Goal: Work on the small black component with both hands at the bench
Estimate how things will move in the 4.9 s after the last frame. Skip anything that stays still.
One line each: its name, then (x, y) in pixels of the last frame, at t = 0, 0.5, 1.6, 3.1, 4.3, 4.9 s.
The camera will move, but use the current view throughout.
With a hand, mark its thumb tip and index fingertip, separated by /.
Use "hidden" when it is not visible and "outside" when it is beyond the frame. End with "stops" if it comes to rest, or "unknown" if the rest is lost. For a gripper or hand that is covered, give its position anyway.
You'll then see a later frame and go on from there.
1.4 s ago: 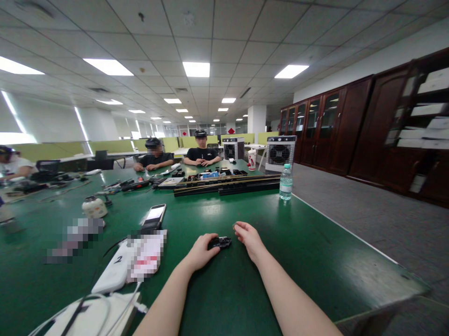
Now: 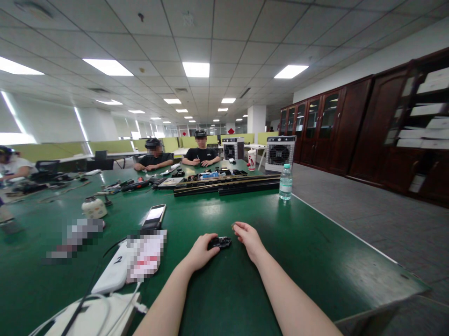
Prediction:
right hand: (233, 225)/(234, 224) (229, 227)/(230, 225) (224, 246)/(220, 242) (227, 247)/(224, 236) stops

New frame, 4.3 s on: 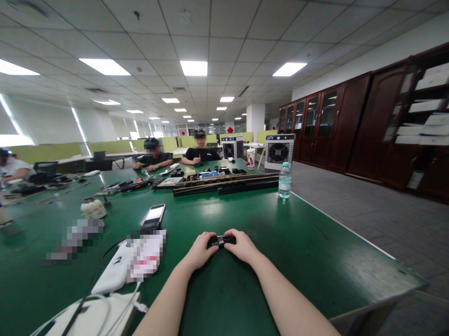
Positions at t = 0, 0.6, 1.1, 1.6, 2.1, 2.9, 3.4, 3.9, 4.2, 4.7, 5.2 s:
right hand: (226, 246)/(224, 237) (226, 246)/(224, 237) (226, 246)/(224, 237) (226, 246)/(223, 238) (225, 245)/(223, 236) (223, 247)/(220, 242) (225, 236)/(224, 231) (229, 228)/(230, 225) (231, 226)/(232, 223) stops

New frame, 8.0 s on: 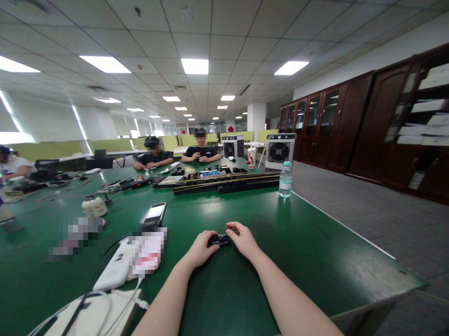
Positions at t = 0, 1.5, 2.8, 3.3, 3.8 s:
right hand: (227, 230)/(225, 226) (227, 244)/(223, 230) (227, 241)/(222, 229) stops

